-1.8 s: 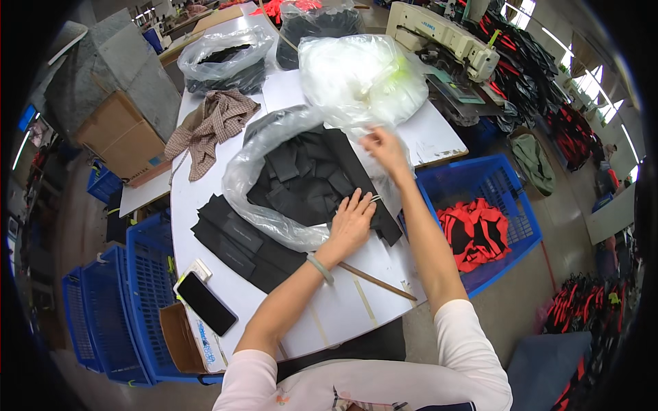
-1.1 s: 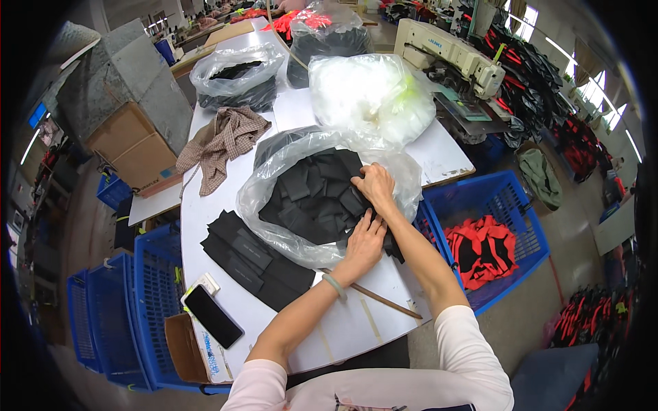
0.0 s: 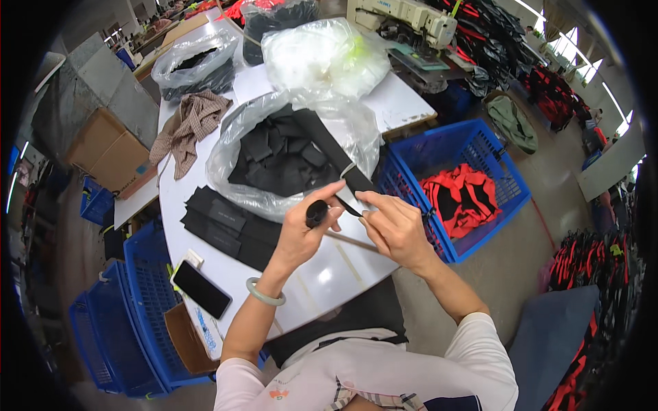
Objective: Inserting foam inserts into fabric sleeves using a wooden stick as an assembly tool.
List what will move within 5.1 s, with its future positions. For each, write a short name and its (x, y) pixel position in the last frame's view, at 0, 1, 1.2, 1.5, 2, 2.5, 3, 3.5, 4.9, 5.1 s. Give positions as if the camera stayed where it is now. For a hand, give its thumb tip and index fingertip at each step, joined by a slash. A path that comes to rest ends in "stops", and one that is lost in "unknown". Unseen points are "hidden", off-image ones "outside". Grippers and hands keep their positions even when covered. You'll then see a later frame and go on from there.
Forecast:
long black insert strip: (352, 209) (353, 278) (355, 281) (355, 285) (331, 283) (323, 284) (325, 273) (337, 280) (343, 246) (346, 255)
short black fabric sleeve: (317, 213) (308, 265) (309, 266) (304, 269) (299, 258) (283, 251) (324, 279) (342, 296) (341, 242) (345, 249)
left hand: (339, 210)/(338, 185) (305, 241)/(317, 242) (305, 241)/(314, 243) (306, 246)/(305, 248) (308, 238)/(309, 244) (304, 237)/(312, 242) (357, 275)/(354, 278) (372, 309)/(362, 312) (351, 253)/(371, 263) (358, 266)/(372, 268)
right hand: (370, 220)/(377, 219) (355, 279)/(359, 279) (351, 281)/(355, 280) (342, 288)/(346, 282) (335, 294)/(326, 276) (334, 300)/(327, 279) (325, 290)/(324, 271) (344, 277)/(344, 271) (333, 217)/(337, 226) (339, 200)/(343, 213)

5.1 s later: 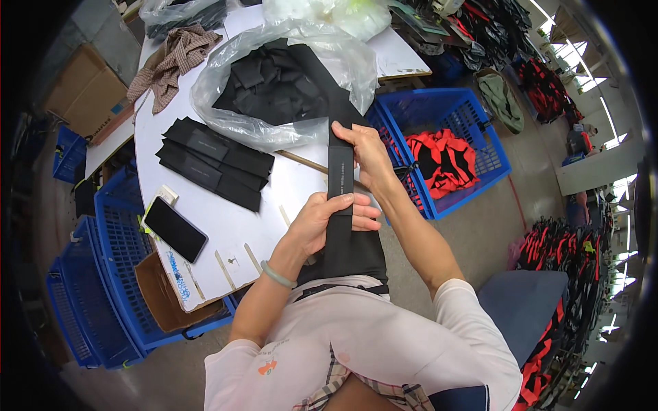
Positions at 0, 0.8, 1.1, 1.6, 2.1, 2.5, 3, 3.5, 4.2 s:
long black insert strip: (340, 185) (239, 187) (207, 176) (206, 182) stops
short black fabric sleeve: (340, 177) (232, 178) (199, 170) (199, 177) stops
short black fabric sleeve: hidden hidden hidden hidden (279, 109) (310, 129) (326, 147) (338, 167) (366, 152)
left hand: (353, 196)/(366, 202) (239, 186)/(253, 188) (205, 169)/(217, 182) (233, 164)/(243, 173) (264, 102)/(261, 108) (311, 133)/(319, 135) (330, 154)/(336, 155) (335, 162)/(337, 161) (348, 170)/(350, 162)
right hand: (336, 128)/(339, 142) (307, 151)/(298, 151) (322, 142)/(318, 145) (318, 108)/(324, 107) (330, 106)/(328, 106) (348, 149)/(342, 126) (365, 162)/(362, 142) (371, 174)/(372, 167) (369, 171)/(372, 161)

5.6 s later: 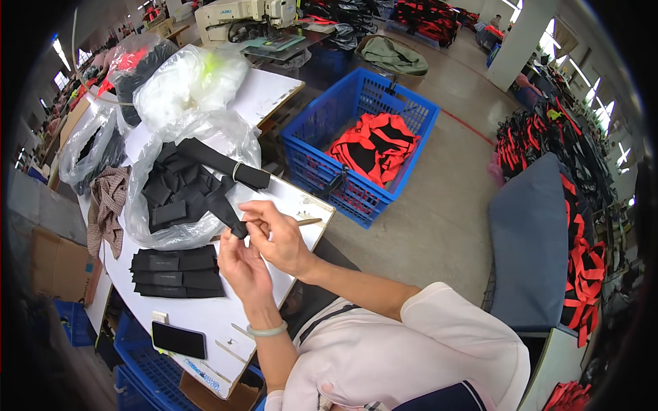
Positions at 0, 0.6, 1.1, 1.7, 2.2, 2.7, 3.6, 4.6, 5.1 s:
short black fabric sleeve: (227, 214) (235, 222) (234, 228) (240, 237) (242, 242) (246, 242) (241, 222) (249, 235) (244, 231)
left hand: (231, 236)/(233, 229) (243, 234)/(244, 238) (237, 239)/(247, 246) (229, 236)/(238, 243) (228, 241)/(236, 246) (239, 248)/(239, 241) (241, 238)/(238, 229) (234, 244)/(237, 230) (214, 243)/(225, 220)
right hand: (250, 225)/(245, 205) (260, 233)/(247, 217) (259, 234)/(252, 219) (255, 234)/(238, 220) (248, 242)/(226, 225) (253, 236)/(243, 225) (252, 237)/(254, 233) (262, 234)/(259, 239) (260, 233)/(249, 249)

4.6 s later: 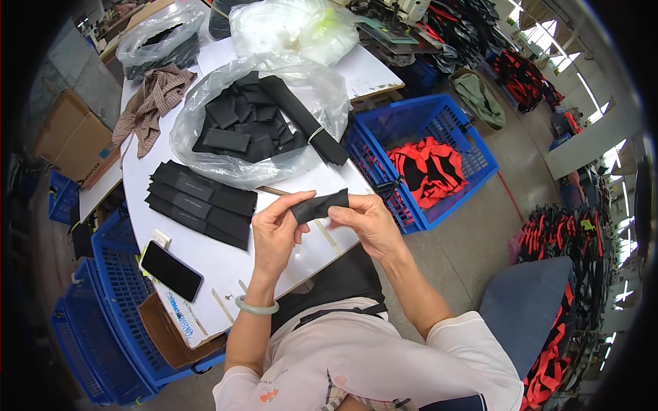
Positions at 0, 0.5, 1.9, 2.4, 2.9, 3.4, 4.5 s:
short black fabric sleeve: (320, 207) (317, 199) (298, 211) (293, 212) (280, 211) (263, 212) (266, 218)
left hand: (299, 207)/(309, 195) (282, 198)/(301, 179) (277, 181)/(290, 190) (277, 178)/(290, 196) (280, 188)/(283, 203) (260, 178)/(261, 199) (263, 192)/(267, 210)
right hand: (336, 212)/(328, 214) (331, 210)/(309, 218) (298, 218)/(321, 231) (299, 225)/(297, 231) (295, 229)/(280, 215) (301, 241)/(276, 216) (296, 243)/(277, 224)

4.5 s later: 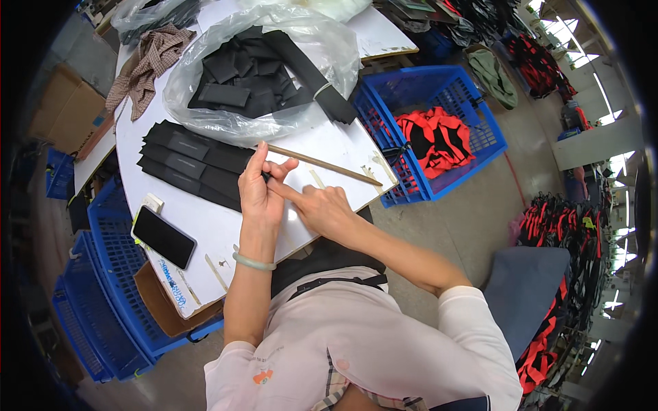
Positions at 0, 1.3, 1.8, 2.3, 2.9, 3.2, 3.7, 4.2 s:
short black fabric sleeve: (265, 178) (233, 152) (224, 146) (229, 127) (226, 132) (241, 128) (258, 134) (215, 143)
wooden stick: (322, 164) (332, 190) (321, 183) (306, 161) (280, 152) (290, 156) (297, 165) (323, 170)
left hand: (262, 150)/(266, 169) (217, 129)/(231, 141) (218, 122)/(229, 142) (272, 117)/(267, 147) (205, 126)/(253, 150) (209, 125)/(248, 110) (240, 124)/(247, 123) (200, 135)/(207, 135)
right hand: (296, 205)/(277, 184) (397, 225)/(396, 213) (389, 224)/(384, 206) (373, 215)/(368, 194) (344, 218)/(328, 211) (345, 217)/(328, 221) (342, 221)/(329, 228) (371, 192)/(371, 185)

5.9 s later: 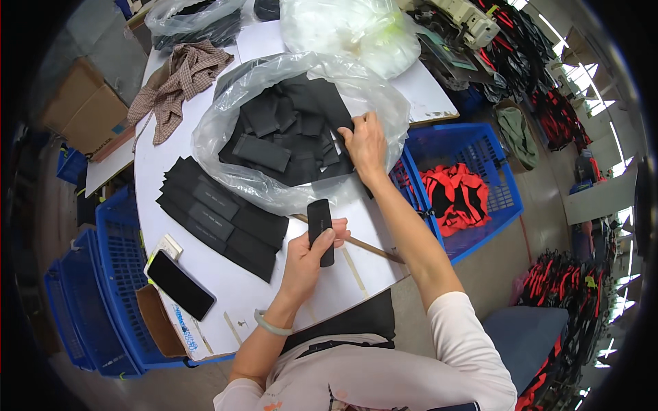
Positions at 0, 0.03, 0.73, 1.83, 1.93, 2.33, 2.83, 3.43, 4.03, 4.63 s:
short black fabric sleeve: (321, 231) (318, 228) hidden (325, 259) (321, 258) (307, 261) (314, 263) (316, 268) (303, 269) (315, 259)
long black insert strip: (347, 134) (345, 133) (391, 110) (358, 269) (354, 272) (365, 281) (360, 289) (369, 291) (344, 301) (343, 284)
left hand: (333, 233)/(346, 228) (331, 229)/(344, 224) (347, 158)/(356, 139) (339, 263)/(345, 254) (334, 260)/(341, 254) (322, 253)/(329, 248) (325, 250)/(330, 250) (314, 251)/(324, 256) (313, 255)/(314, 250) (340, 251)/(344, 241)
right hand: (345, 131)/(357, 124) (343, 131)/(354, 125) (398, 114)/(410, 116) (352, 275)/(359, 263) (349, 279)/(357, 263) (365, 282)/(370, 280) (352, 289)/(357, 287) (371, 296)/(376, 297) (336, 316)/(339, 294) (346, 296)/(339, 277)

